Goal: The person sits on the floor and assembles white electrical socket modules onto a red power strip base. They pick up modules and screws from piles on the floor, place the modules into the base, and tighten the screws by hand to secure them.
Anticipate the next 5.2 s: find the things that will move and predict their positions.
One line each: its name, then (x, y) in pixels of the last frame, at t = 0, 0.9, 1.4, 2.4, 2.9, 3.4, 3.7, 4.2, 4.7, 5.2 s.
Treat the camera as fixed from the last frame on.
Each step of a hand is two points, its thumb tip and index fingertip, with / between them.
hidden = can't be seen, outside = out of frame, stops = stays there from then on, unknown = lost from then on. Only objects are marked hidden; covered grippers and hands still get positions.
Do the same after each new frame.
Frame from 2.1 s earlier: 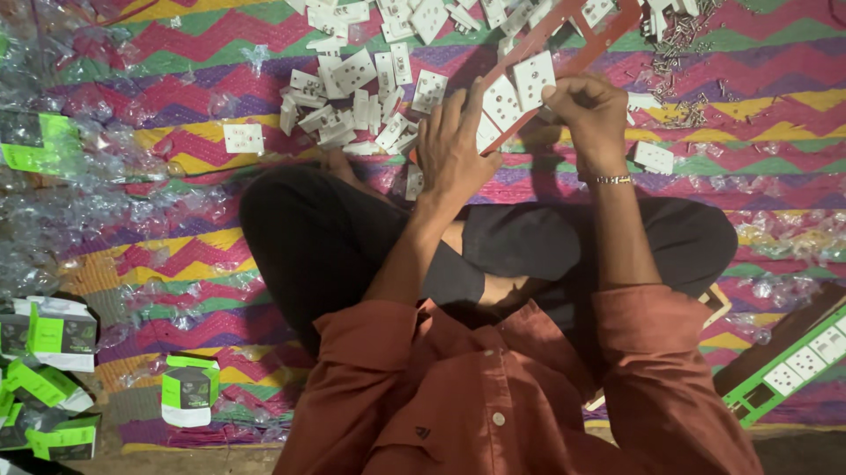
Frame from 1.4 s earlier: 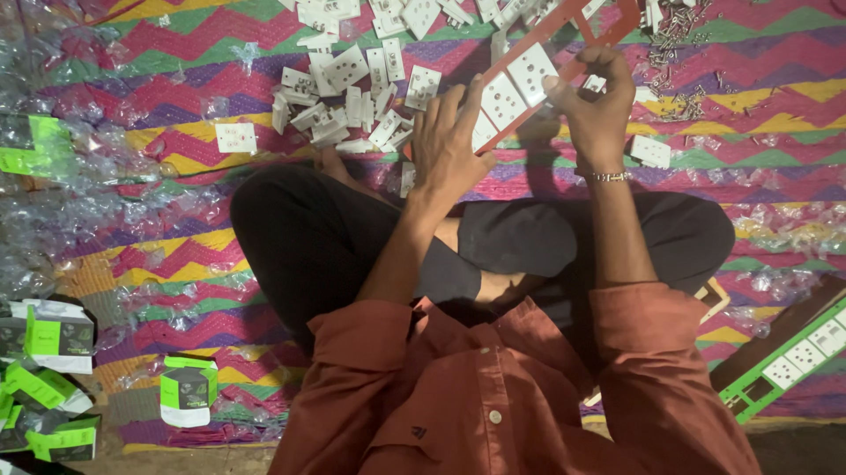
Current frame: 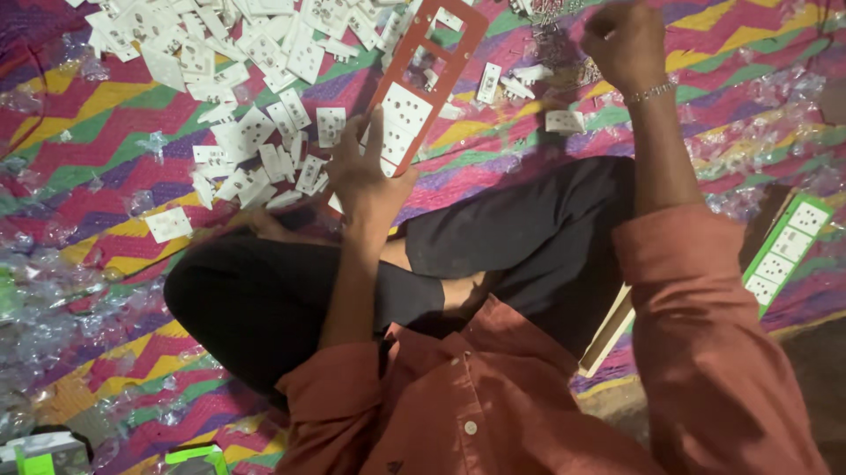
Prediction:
red power strip faceplate with white sockets: (404, 106) (408, 111) (408, 132) (410, 146) (408, 150) (380, 130) (358, 124) (370, 130) (372, 135) (377, 161)
left hand: (402, 160)/(377, 108) (412, 166)/(395, 113) (406, 185)/(399, 135) (414, 198)/(408, 141) (411, 196)/(408, 140) (395, 183)/(352, 126) (373, 160)/(367, 130) (376, 170)/(399, 152) (375, 178)/(405, 157) (381, 188)/(406, 170)
right hand: (581, 32)/(582, 23) (543, 60)/(547, 56) (555, 51)/(558, 53) (424, 127)/(423, 122) (420, 126)/(422, 113) (601, 34)/(604, 15) (568, 60)/(575, 53) (541, 65)/(560, 71) (545, 61)/(580, 71) (553, 87)/(574, 78)

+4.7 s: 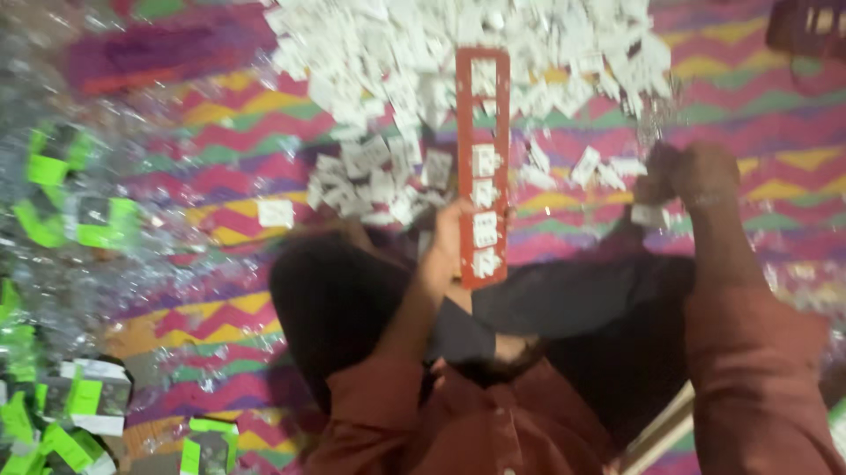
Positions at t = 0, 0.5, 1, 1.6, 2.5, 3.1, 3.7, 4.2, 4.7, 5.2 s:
red power strip faceplate with white sockets: (482, 166) (482, 190) (472, 204) (478, 200) (475, 197) (471, 197) (465, 201) (469, 198) (484, 207) (515, 211)
left hand: (474, 204)/(505, 193) (479, 214)/(504, 205) (472, 230)/(499, 212) (477, 227)/(502, 210) (474, 229)/(498, 210) (471, 230)/(494, 214) (463, 239)/(479, 223) (473, 240)/(493, 223) (475, 249)/(498, 235) (493, 260)/(533, 234)
right hand: (654, 142)/(686, 159) (660, 166)/(681, 163) (671, 180)/(688, 174) (689, 176)/(701, 175) (680, 163)/(694, 175) (672, 178)/(689, 178) (723, 163)/(737, 174) (697, 184)/(710, 183) (687, 180)/(708, 200) (623, 208)/(620, 210)

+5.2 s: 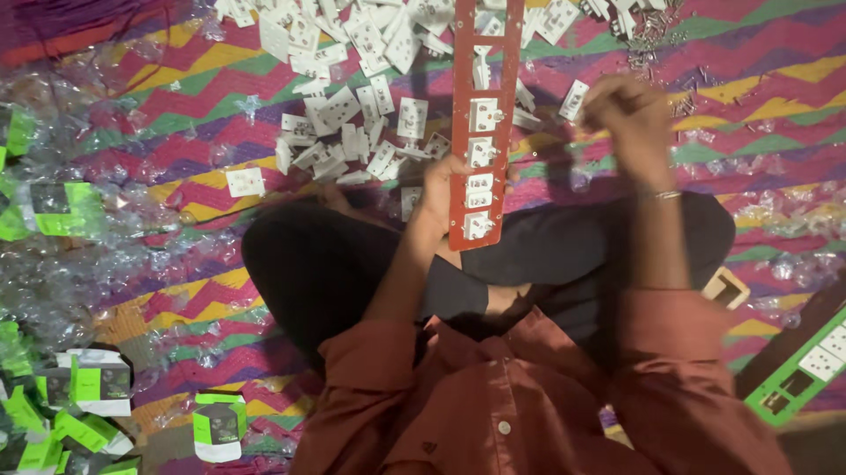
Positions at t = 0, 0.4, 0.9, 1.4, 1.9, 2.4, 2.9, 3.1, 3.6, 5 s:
red power strip faceplate with white sockets: (484, 112) (499, 126) (506, 130) (498, 132) (498, 132) (497, 130) (490, 126) (487, 126) (484, 129) (499, 134)
left hand: (464, 165)/(504, 137) (472, 177)/(519, 155) (480, 182)/(526, 165) (477, 180)/(518, 170) (474, 179)/(516, 165) (474, 179)/(516, 149) (469, 177)/(514, 152) (467, 177)/(512, 150) (473, 183)/(509, 166) (494, 175)/(492, 151)
right hand: (592, 101)/(589, 103) (530, 130)/(525, 133) (533, 135)/(529, 136) (523, 134)/(524, 134) (521, 136)/(526, 135) (526, 147)/(531, 126) (539, 160)/(531, 116) (533, 154)/(528, 143) (524, 168)/(504, 134) (655, 91)/(661, 94)

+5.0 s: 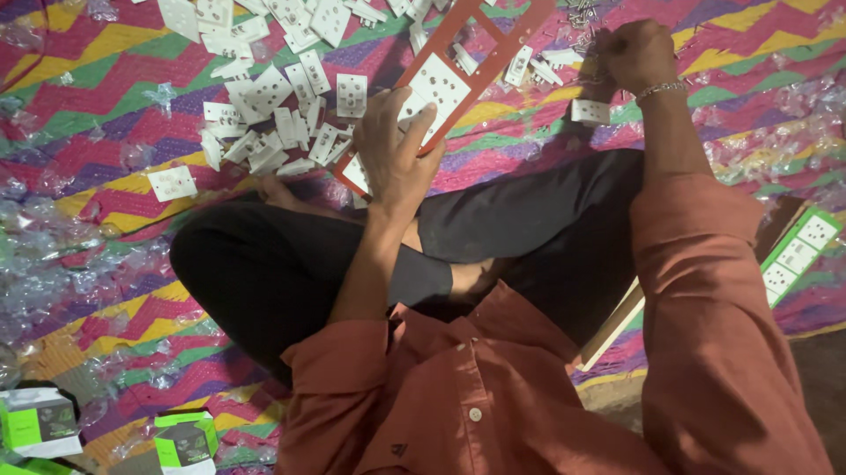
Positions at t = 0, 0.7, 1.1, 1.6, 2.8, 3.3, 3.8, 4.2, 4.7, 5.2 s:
red power strip faceplate with white sockets: (439, 90) (436, 82) (428, 80) (431, 83) (445, 92) (408, 89) (410, 100) (426, 129) (427, 134) (427, 123)
left hand: (439, 137)/(433, 109) (443, 133)/(435, 105) (434, 131)/(425, 106) (434, 136)/(428, 111) (439, 146)/(441, 114) (418, 144)/(408, 107) (423, 146)/(413, 110) (437, 172)/(430, 135) (440, 166)/(434, 140) (433, 166)/(430, 131)
right hand: (599, 35)/(605, 38) (580, 74)/(590, 57) (589, 56)/(607, 47) (583, 36)/(592, 44) (466, 102)/(477, 98) (474, 142)/(469, 129) (448, 148)/(452, 148) (470, 123)/(475, 117) (457, 131)/(460, 117) (460, 121)/(459, 108)

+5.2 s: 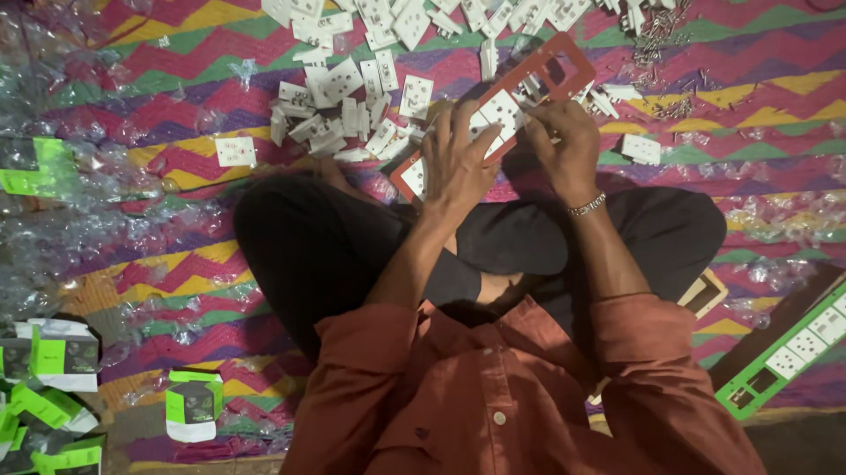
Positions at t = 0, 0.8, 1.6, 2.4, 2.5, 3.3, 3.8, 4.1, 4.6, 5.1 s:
red power strip faceplate with white sockets: (497, 120) (495, 131) (498, 86) (484, 112) (490, 121) (479, 131) (498, 133) (511, 158) (513, 145) (521, 157)
left hand: (493, 161)/(499, 127) (493, 176)/(501, 134) (486, 156)/(487, 104) (488, 138)/(479, 93) (492, 143)/(484, 97) (475, 148)/(472, 121) (491, 153)/(495, 131) (500, 179)/(502, 141) (500, 176)/(503, 134) (515, 183)/(519, 140)
right hand: (529, 122)/(529, 111) (518, 151)/(519, 140) (669, 70)/(681, 53) (682, 90)/(697, 89) (675, 101)/(693, 97) (726, 88)/(728, 92) (697, 72)/(693, 76) (566, 138)/(569, 128) (520, 138)/(520, 131) (536, 141)/(536, 138)

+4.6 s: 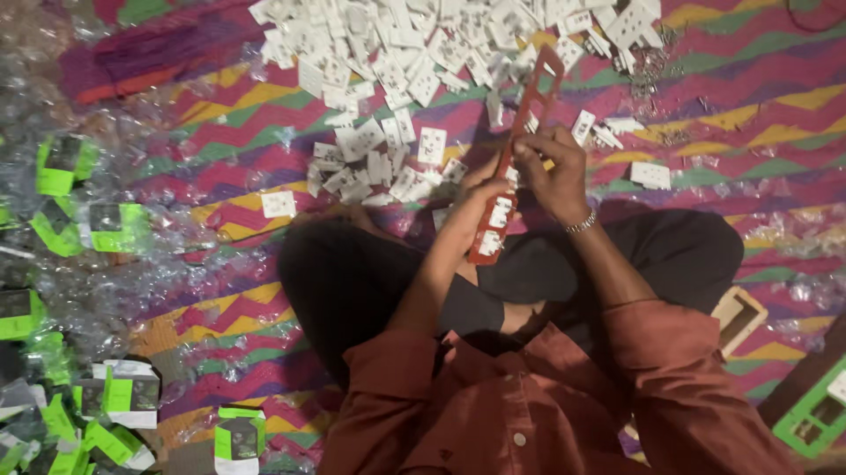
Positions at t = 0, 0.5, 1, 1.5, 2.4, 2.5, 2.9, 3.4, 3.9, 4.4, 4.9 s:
red power strip faceplate with white sockets: (517, 156) (526, 166) (523, 163) (524, 165) (528, 167) (530, 168) (530, 168) (535, 168) (531, 169) stops
left hand: (508, 184)/(509, 148) (522, 189)/(523, 152) (518, 188)/(515, 149) (520, 189)/(521, 154) (523, 191)/(526, 153) (523, 190)/(526, 154) (524, 190)/(526, 153) (531, 197)/(528, 150) (526, 198)/(520, 152) stops
right hand: (522, 148)/(522, 142) (537, 150)/(536, 147) (532, 154)/(533, 148) (532, 160)/(536, 153) (533, 154)/(541, 149) (533, 154)/(541, 149) (535, 150)/(542, 149) (537, 147)/(551, 150) (534, 150)/(544, 149) (535, 154)/(537, 141) (539, 158)/(543, 151)

